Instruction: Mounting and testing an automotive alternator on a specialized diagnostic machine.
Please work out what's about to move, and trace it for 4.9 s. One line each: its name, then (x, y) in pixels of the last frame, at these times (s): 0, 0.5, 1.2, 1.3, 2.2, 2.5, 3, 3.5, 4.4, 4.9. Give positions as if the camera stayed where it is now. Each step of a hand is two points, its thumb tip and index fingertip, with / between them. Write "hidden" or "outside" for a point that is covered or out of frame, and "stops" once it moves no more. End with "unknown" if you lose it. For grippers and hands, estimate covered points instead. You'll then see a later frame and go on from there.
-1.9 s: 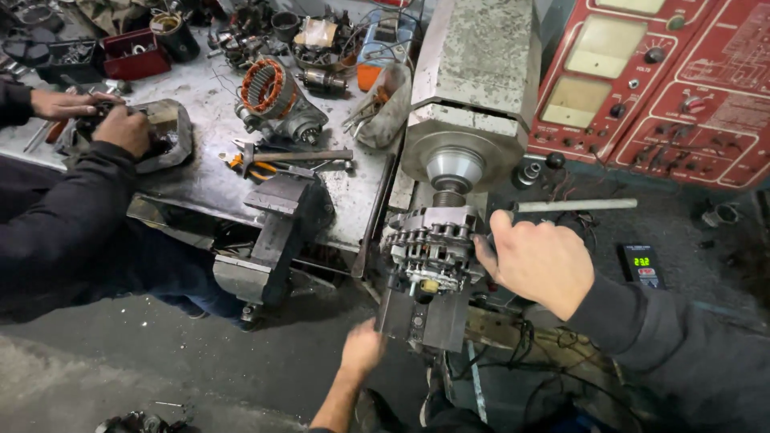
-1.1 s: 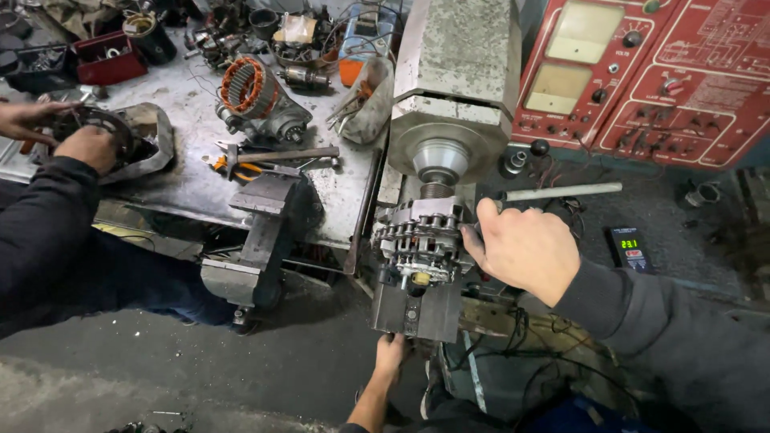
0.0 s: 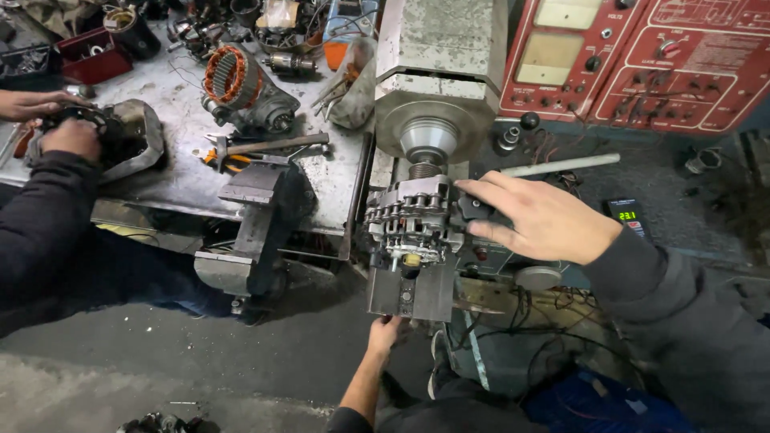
silver automotive alternator: (411, 220) (411, 220) (415, 234) (415, 234) (416, 233) (425, 230) (415, 224) (412, 222) (423, 224) (423, 224)
black star-shaped clamp knob: (475, 203) (481, 207) (484, 217) (484, 217) (484, 217) (484, 217) (484, 217) (473, 207) (460, 209) (464, 214)
left hand: (399, 314)/(402, 317) (391, 287)/(393, 290) (412, 261)/(402, 259) (412, 260)/(403, 262) (414, 257)/(401, 258) (416, 257)/(408, 262) (401, 254)/(400, 256) (399, 247)/(400, 252) (344, 312)/(362, 319) (389, 318)/(397, 322)
right hand: (471, 232)/(463, 186) (470, 228)/(474, 190) (468, 285)/(476, 272) (468, 280)/(480, 270) (468, 283)/(482, 281) (474, 288)/(483, 286) (479, 281)/(480, 281) (451, 228)/(463, 198) (451, 207)/(473, 203) (453, 213)/(475, 206)

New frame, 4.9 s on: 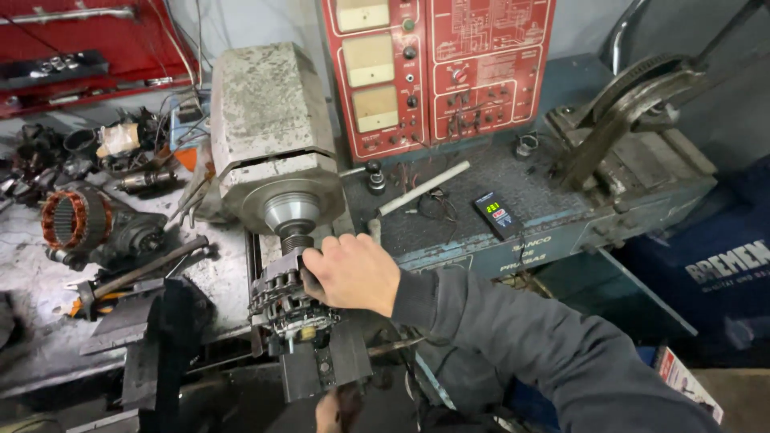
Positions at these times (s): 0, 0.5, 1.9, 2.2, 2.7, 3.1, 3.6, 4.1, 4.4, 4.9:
black star-shaped clamp knob: (319, 274) (319, 265) (317, 268) (314, 269) (316, 270) (316, 268) (320, 270) (327, 267) stops
right hand: (307, 278)/(324, 264) (308, 271)/(323, 256) (306, 278)/(322, 259) (304, 276)/(320, 259) (306, 278)/(320, 258) (307, 284)/(320, 261) (309, 275)/(326, 263) (310, 277)/(333, 254) (329, 295)/(323, 249) (329, 294)/(330, 246)

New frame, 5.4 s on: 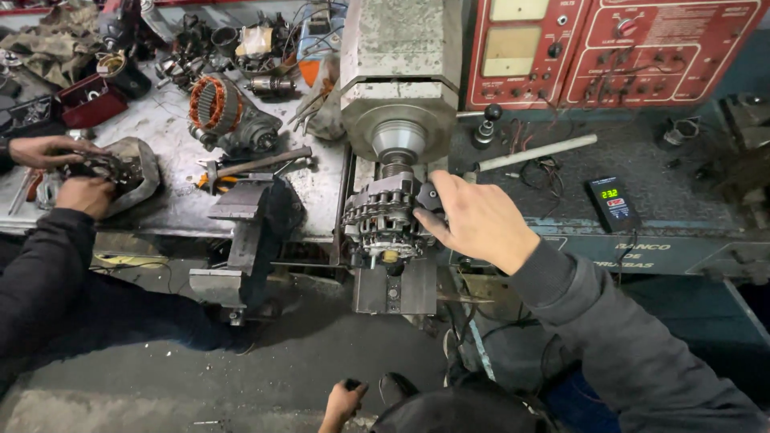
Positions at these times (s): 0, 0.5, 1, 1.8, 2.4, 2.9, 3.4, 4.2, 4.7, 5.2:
left hand: (367, 382)/(362, 384) (353, 366)/(348, 367) (364, 281)/(349, 273) (453, 211)/(431, 181) (454, 213)/(431, 182) (459, 221)/(438, 189) (455, 221)/(434, 188) (389, 275)/(389, 274) (376, 289)/(389, 285) (383, 321)/(382, 321)
right hand: (418, 213)/(438, 183) (419, 218)/(431, 181) (424, 220)/(433, 183) (463, 259)/(470, 266) (463, 260)/(462, 261) (463, 266)/(459, 267) (471, 265)/(472, 262) (420, 224)/(428, 192) (416, 222)/(424, 191) (413, 219)/(425, 188)

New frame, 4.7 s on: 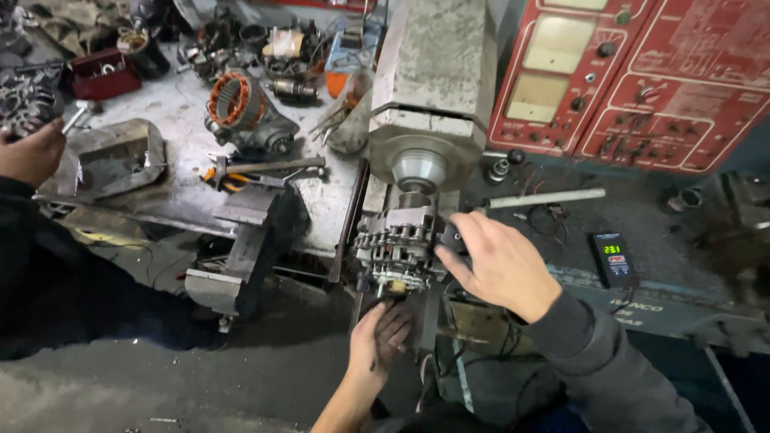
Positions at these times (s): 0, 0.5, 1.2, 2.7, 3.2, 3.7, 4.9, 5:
left hand: (378, 309)/(390, 306) (375, 340)/(374, 340) (370, 337)/(365, 341) (380, 337)/(378, 333) (380, 335)/(383, 332) (382, 330)/(385, 331) (378, 333)/(379, 325) (379, 338)/(380, 325)

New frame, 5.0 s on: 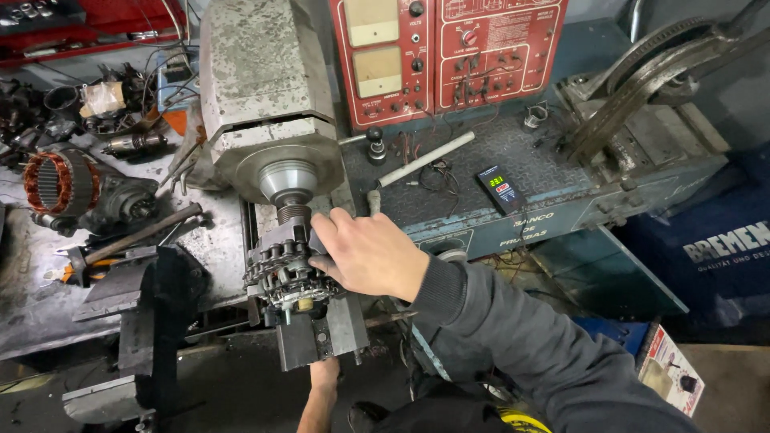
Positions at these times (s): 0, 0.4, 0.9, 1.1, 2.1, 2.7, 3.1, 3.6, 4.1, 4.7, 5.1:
left hand: (334, 353)/(330, 340) (331, 350)/(328, 342) (330, 342)/(328, 330) (331, 340)/(326, 324) (333, 340)/(329, 324) (334, 339)/(331, 326) (335, 345)/(329, 333) (334, 344)/(328, 335) stops

